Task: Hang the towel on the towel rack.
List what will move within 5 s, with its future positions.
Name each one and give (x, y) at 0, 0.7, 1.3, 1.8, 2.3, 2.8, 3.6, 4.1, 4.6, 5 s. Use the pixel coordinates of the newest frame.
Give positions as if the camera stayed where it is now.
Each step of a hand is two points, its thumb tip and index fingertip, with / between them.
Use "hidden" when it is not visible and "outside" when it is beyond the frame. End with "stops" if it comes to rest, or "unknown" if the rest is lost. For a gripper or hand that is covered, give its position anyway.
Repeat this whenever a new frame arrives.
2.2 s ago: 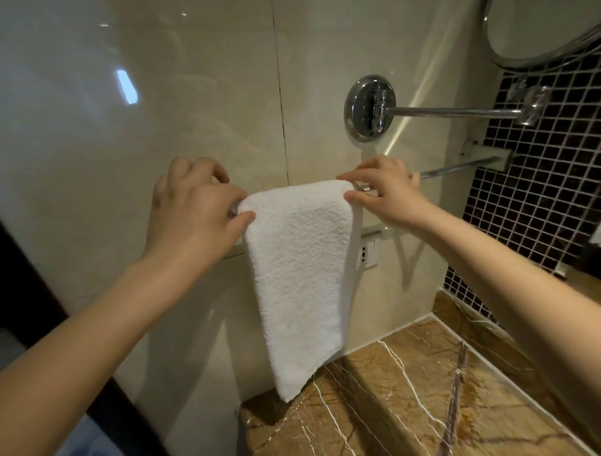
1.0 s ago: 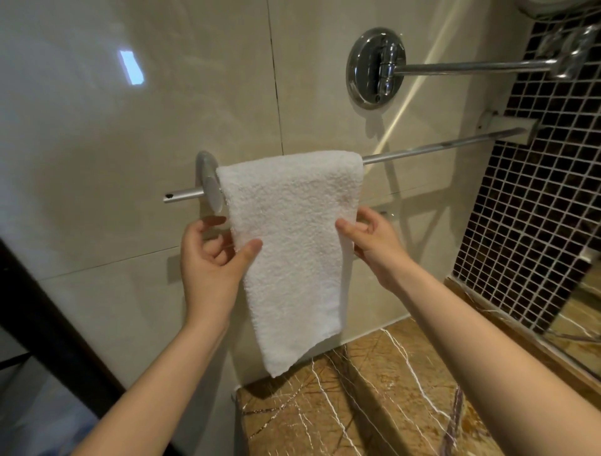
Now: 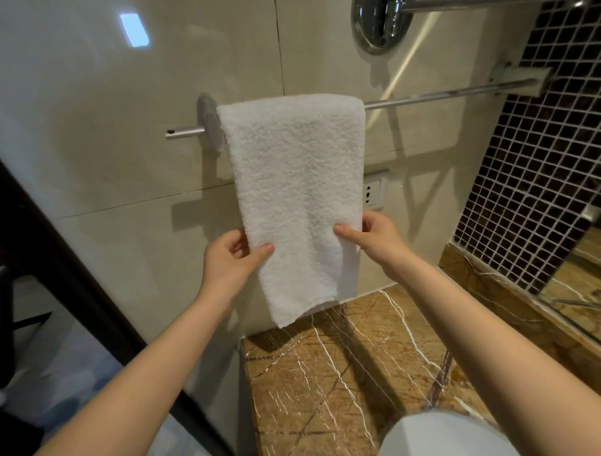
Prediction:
left hand: (271, 245)/(262, 230) (283, 291)/(278, 283) (288, 316)/(274, 291) (277, 315)/(262, 300) (280, 315)/(256, 285) (286, 319)/(282, 310) (288, 315)/(280, 307) (281, 325)/(278, 317) (274, 324)/(263, 316) (278, 322)/(272, 306)
right hand: (333, 225)/(335, 222) (337, 271)/(337, 265) (345, 292)/(344, 274) (343, 295)/(349, 282) (338, 294)/(349, 269) (330, 295)/(333, 280) (335, 290)/(338, 287) (335, 285)/(337, 285) (340, 300)/(342, 283) (342, 298)/(344, 289)

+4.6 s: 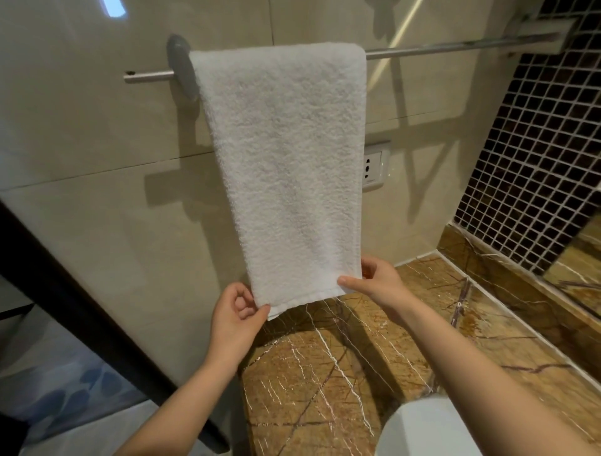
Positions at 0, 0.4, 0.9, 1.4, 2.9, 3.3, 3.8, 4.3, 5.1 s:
white hand towel: (289, 174) (288, 173) (287, 170) (287, 167) (303, 167) (333, 155) (375, 151) (414, 144) (472, 134)
left hand: (266, 309)/(253, 302) (270, 307)/(263, 290) (274, 313)/(265, 294) (263, 298)/(260, 288) (244, 72)/(241, 57) (276, 72)/(282, 50) (329, 63)/(333, 48) (364, 56)/(370, 44) (432, 45)/(434, 32)
right hand: (338, 283)/(339, 265) (339, 281)/(342, 271) (267, 304)/(263, 303) (266, 302)/(267, 305) (284, 290)/(284, 294) (313, 281)/(312, 279) (345, 271)/(347, 269) (382, 261)/(382, 259) (422, 245)/(421, 245)

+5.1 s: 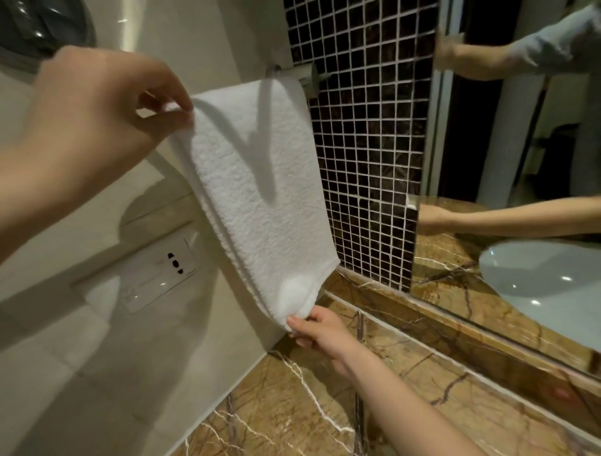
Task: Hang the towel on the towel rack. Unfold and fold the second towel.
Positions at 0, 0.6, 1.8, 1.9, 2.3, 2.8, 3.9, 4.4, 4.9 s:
white hand towel: (265, 196) (276, 190) (308, 197) stops
left hand: (175, 114)/(175, 99) (201, 110)/(207, 101) unknown
right hand: (283, 320)/(285, 316) (298, 312)/(300, 315) (492, 138)/(531, 45) unknown

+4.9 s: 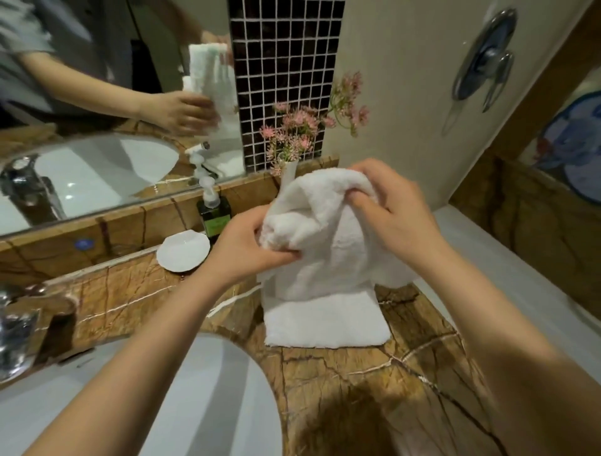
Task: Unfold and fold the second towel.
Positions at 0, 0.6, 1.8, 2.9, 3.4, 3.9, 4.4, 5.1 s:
white hand towel: (329, 235) (265, 282) outside outside outside outside outside outside
left hand: (303, 257)/(298, 220) (176, 304)/(178, 244) outside outside outside outside outside unknown
right hand: (349, 189)/(339, 183) (312, 190)/(305, 188) outside outside outside outside outside/(354, 422) outside

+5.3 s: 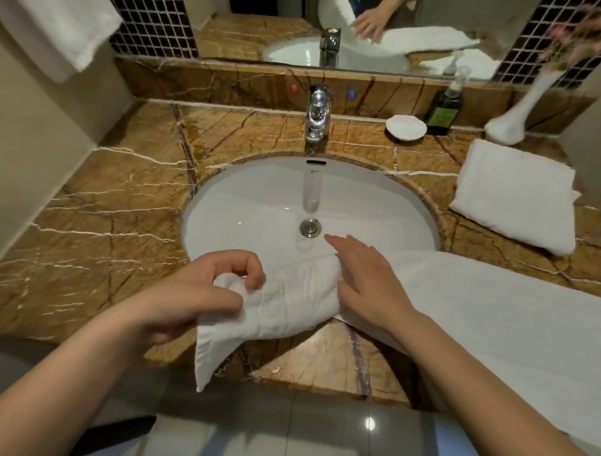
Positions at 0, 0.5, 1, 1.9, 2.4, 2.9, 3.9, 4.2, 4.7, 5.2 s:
white hand towel: (408, 306) (378, 311) (361, 342) (318, 340) (325, 335) (346, 334) (371, 336) (373, 336) (364, 334) (367, 331)
left hand: (238, 315)/(249, 295) (221, 325)/(231, 282) (179, 306)/(189, 278) (285, 343)/(297, 311) (307, 337)/(310, 307) (448, 361)/(446, 341) (421, 352)/(440, 348) (413, 352)/(424, 350) (399, 359)/(408, 344) (398, 342)/(396, 341)
right hand: (341, 280)/(327, 242) (341, 275)/(350, 288) (299, 289)/(294, 293) (356, 332)/(363, 300) (409, 309)/(420, 278) (487, 352)/(482, 324) (538, 378)/(527, 369) (553, 365)/(542, 365) (568, 399)/(555, 389) (462, 363)/(457, 356)

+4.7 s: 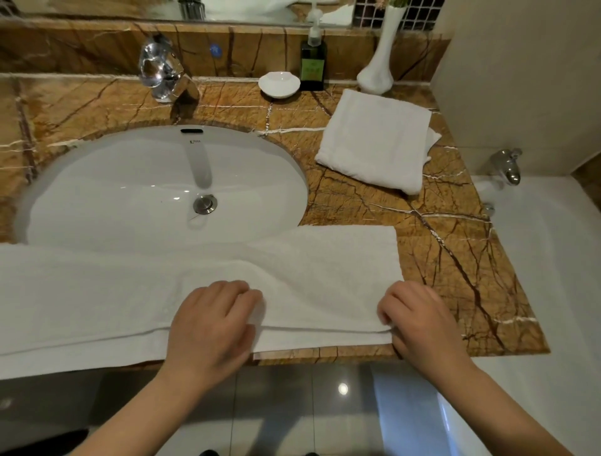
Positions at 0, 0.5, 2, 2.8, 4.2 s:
white hand towel: (202, 299) (203, 295) (213, 301) (197, 302) (168, 296)
left hand: (242, 318)/(253, 302) (233, 301)/(240, 301) (234, 253)/(217, 268) (213, 327)/(213, 324) (79, 310)/(84, 299)
right hand: (409, 326)/(392, 319) (309, 311)/(301, 305) (311, 290)/(308, 257) (276, 324)/(284, 312) (191, 299)/(185, 294)

